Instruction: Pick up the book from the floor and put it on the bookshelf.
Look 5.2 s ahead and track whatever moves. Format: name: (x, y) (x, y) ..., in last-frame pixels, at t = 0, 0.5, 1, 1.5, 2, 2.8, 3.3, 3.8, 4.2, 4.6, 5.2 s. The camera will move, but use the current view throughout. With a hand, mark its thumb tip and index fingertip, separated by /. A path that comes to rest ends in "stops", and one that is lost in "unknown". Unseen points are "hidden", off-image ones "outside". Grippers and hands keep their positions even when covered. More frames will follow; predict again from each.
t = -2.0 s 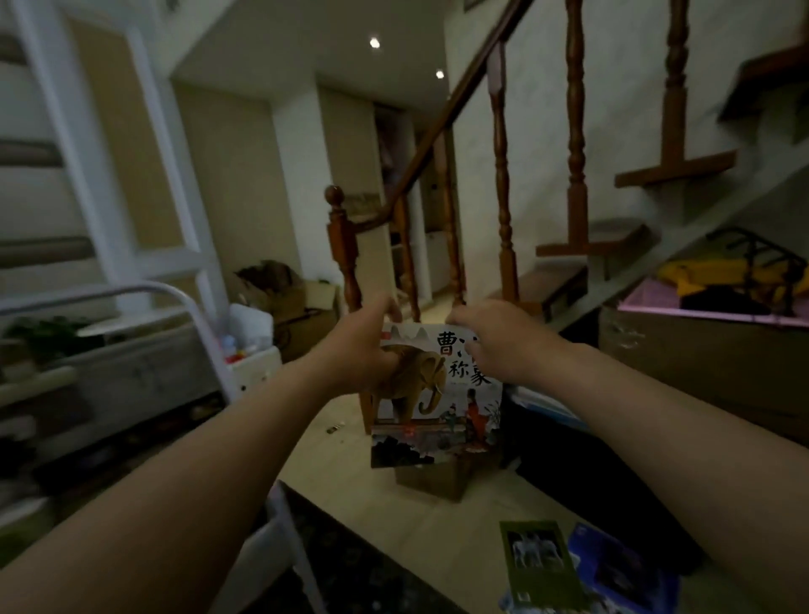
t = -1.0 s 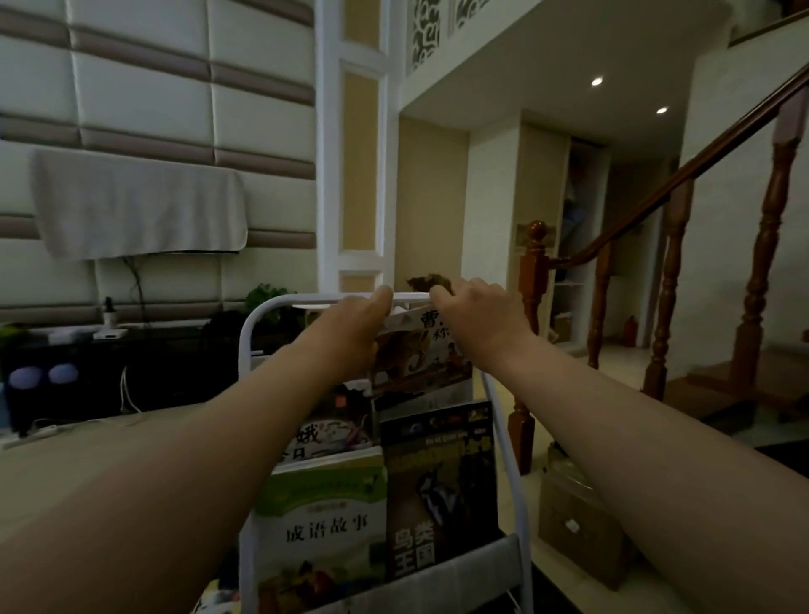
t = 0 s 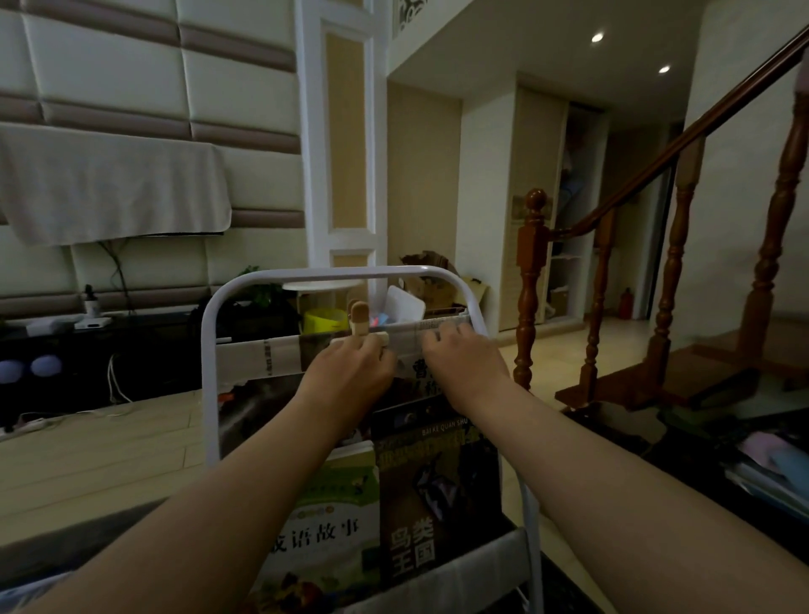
elephant picture book (曹冲称象): (407, 377) (430, 377) (421, 376) stops
left hand: (372, 374)/(381, 353) (411, 373)/(415, 336) (642, 383)/(637, 366) outside outside outside outside outside outside outside outside
right hand: (444, 358)/(434, 331) (464, 371)/(463, 351) (673, 409)/(667, 387) outside outside outside outside outside outside outside outside

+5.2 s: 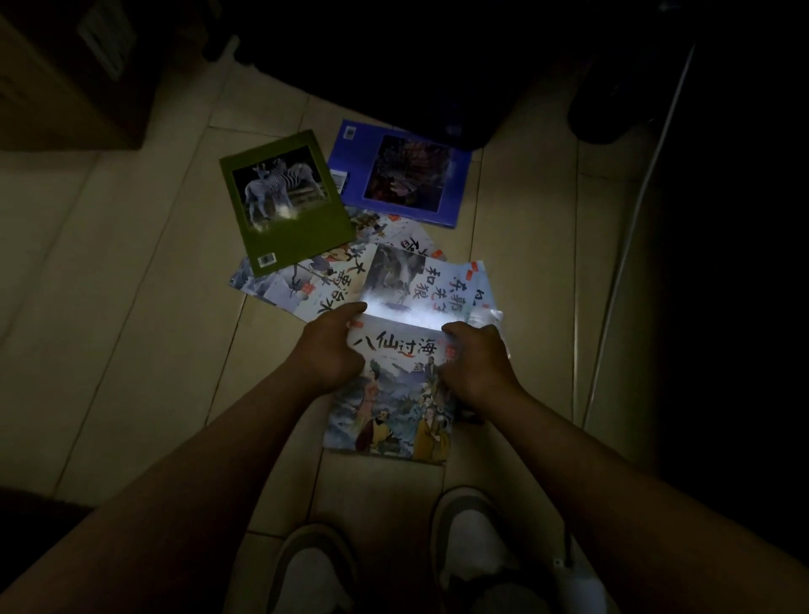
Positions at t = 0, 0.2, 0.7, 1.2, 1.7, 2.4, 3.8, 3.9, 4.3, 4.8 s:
eight immortals picture book (八仙过海): (394, 390) (375, 330) hidden hidden hidden hidden hidden hidden hidden hidden
left hand: (356, 358)/(359, 303) (326, 293)/(332, 231) unknown
right hand: (434, 360)/(439, 333) (421, 298)/(423, 265) unknown

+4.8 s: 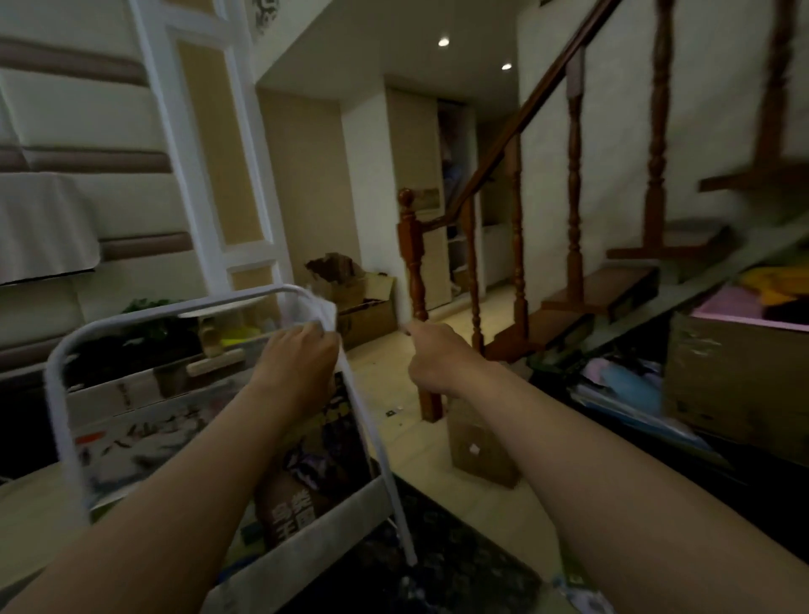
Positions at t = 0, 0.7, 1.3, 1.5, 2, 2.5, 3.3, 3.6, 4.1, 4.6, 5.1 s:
scholar and wolf picture book (东郭先生和狼): hidden outside outside outside outside outside outside (675, 609) (630, 462) (522, 375) (356, 350)
left hand: (330, 366)/(329, 344) (619, 430)/(614, 414) (650, 556)/(653, 532) (646, 595)/(648, 571) outside outside outside/(673, 591) (660, 562)/(671, 547) (605, 415)/(610, 388) (495, 334)/(498, 298) (307, 328)/(321, 281)
right hand: (419, 357)/(406, 337) (692, 417)/(682, 398) (738, 576)/(737, 566) outside outside outside outside (722, 606)/(704, 585) (661, 442)/(660, 423) (549, 347)/(559, 324) (375, 319)/(383, 290)

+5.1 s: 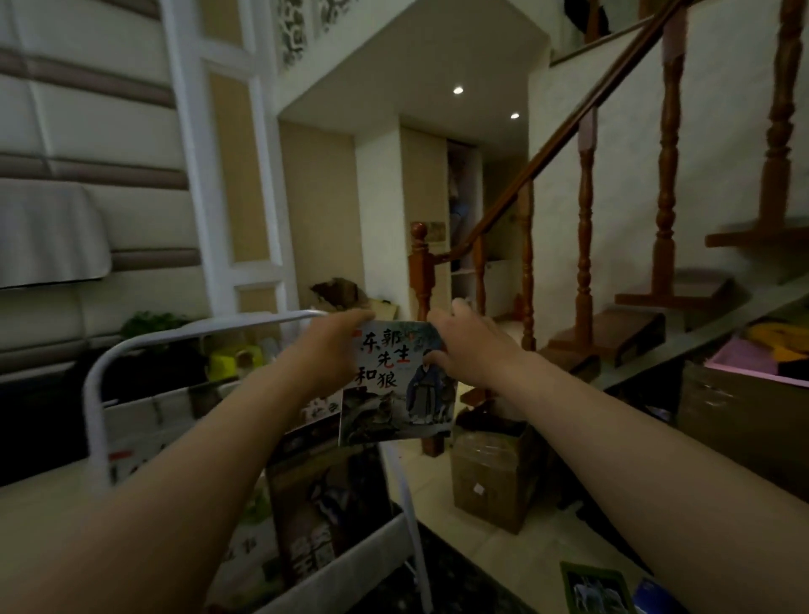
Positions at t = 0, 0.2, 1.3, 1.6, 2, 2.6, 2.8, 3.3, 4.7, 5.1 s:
scholar and wolf picture book (东郭先生和狼): (398, 382) (337, 370) (297, 416) (297, 415) (305, 410) stops
left hand: (354, 357)/(369, 311) (290, 353)/(306, 315) (233, 447)/(251, 413) (241, 436)/(253, 411) (231, 436)/(253, 401) (429, 377)/(426, 361) (512, 373)/(510, 354) (669, 471)/(658, 454) outside outside
right hand: (419, 352)/(426, 324) (361, 337)/(366, 313) (337, 382)/(331, 372) (330, 380)/(324, 370) (345, 378)/(339, 365) (484, 362)/(474, 350) (540, 360)/(532, 345) (689, 459)/(678, 439) outside outside

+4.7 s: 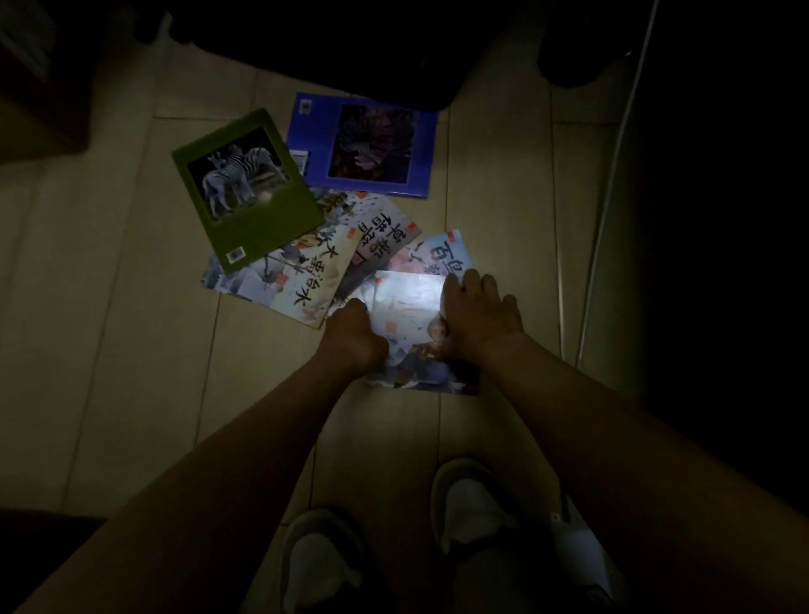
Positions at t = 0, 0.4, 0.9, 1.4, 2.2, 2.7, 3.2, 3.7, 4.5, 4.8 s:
Mulan picture book (木兰从军): (420, 332) (420, 331) (401, 308) outside hidden hidden hidden hidden hidden hidden
left hand: (395, 348)/(376, 320) (386, 340)/(380, 336) (376, 302)/(377, 278) outside unknown
right hand: (439, 353)/(451, 278) (440, 346)/(453, 275) (422, 322)/(445, 245) (232, 151)/outside unknown

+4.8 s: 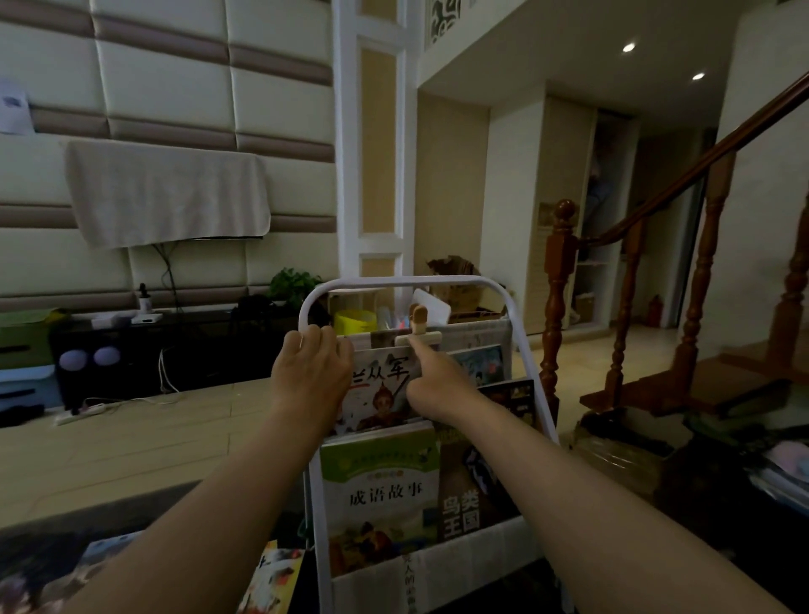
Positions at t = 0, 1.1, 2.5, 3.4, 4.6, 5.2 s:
left hand: (329, 374)/(333, 344) (367, 398)/(358, 355) outside outside outside outside
right hand: (412, 382)/(411, 332) (414, 392)/(409, 357) outside outside outside outside

